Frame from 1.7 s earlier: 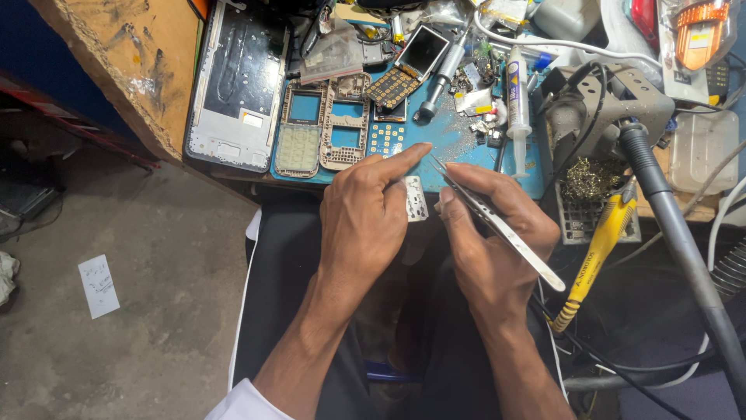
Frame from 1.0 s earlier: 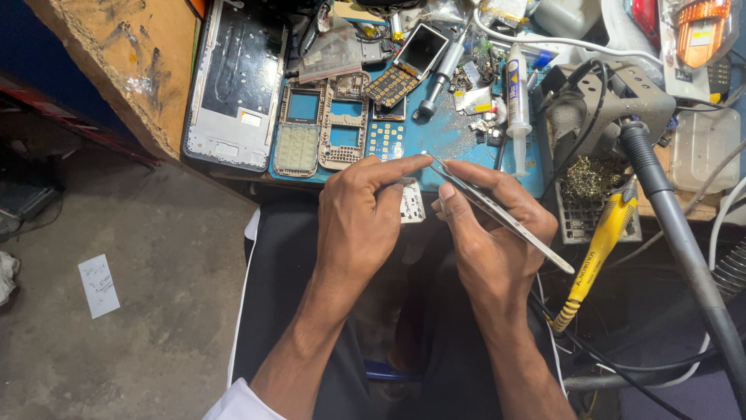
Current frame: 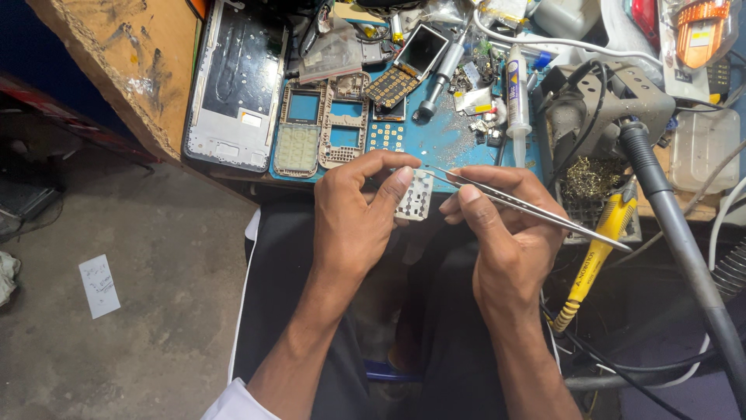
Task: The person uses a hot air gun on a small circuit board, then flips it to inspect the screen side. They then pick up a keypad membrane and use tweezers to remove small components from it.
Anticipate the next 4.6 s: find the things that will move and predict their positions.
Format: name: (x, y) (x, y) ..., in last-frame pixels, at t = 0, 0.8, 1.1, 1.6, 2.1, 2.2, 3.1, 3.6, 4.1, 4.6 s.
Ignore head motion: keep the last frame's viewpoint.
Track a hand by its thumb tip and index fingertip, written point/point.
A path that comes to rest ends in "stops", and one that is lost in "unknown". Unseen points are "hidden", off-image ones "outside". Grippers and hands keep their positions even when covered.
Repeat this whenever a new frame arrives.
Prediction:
metal tweezers: (527, 209) (529, 208) (532, 207) (532, 207) (531, 207) (532, 207) (507, 219) (505, 215) stops
left hand: (415, 168)/(419, 162) (415, 179)/(426, 162) (414, 181)/(426, 164) (412, 183)/(428, 162) (409, 182)/(427, 159) (408, 181)/(424, 158) (402, 179)/(392, 138) stops
right hand: (466, 190)/(469, 172) (470, 188)/(472, 170) (471, 186)/(473, 170) (469, 186)/(472, 169) (468, 186)/(472, 168) (469, 186)/(473, 168) (446, 190)/(455, 164) (448, 185)/(456, 161) stops

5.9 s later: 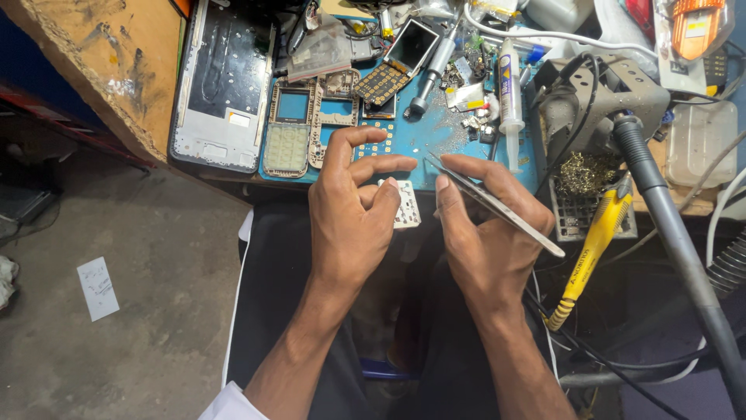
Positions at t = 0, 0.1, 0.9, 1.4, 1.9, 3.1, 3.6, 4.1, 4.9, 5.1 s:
metal tweezers: (495, 205) (499, 205) (495, 203) (502, 206) (508, 200) (527, 219) (495, 232) (491, 232) (497, 226) (497, 225)
white keypad membrane: (400, 204) (401, 204) (399, 204) (397, 198) (413, 194) (400, 186) stops
left hand: (393, 181)/(380, 135) (392, 181)/(378, 135) (392, 181)/(379, 134) (388, 176)/(365, 130) (412, 171)/(369, 114) (402, 174)/(408, 159) (402, 169)/(408, 166) stops
right hand: (444, 179)/(448, 158) (443, 179)/(447, 156) (440, 178)/(446, 154) (444, 177)/(450, 154) (449, 174)/(452, 150) (468, 174)/(481, 158) (437, 198)/(449, 174) (432, 202)/(443, 178) (437, 198)/(446, 175) (438, 197)/(446, 174)

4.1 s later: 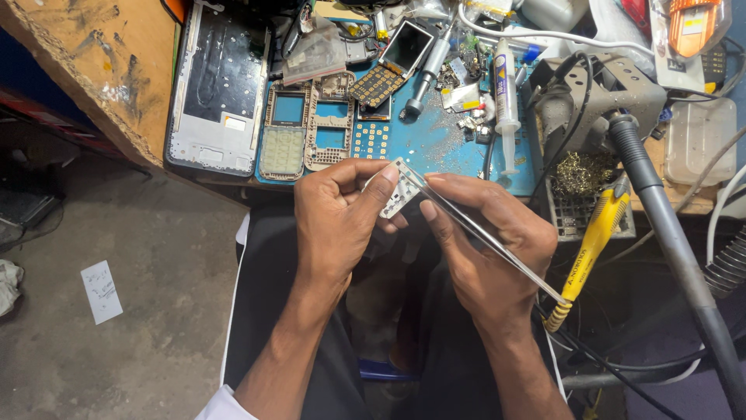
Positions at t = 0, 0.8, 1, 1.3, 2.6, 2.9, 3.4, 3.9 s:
metal tweezers: (485, 234) (492, 228) (491, 228) (493, 224) (496, 210) (496, 210) (499, 212) (505, 218)
right hand: (426, 205)/(437, 180) (431, 201)/(440, 178) (432, 200)/(440, 177) (436, 197)/(442, 176) (442, 199)/(444, 179) stops

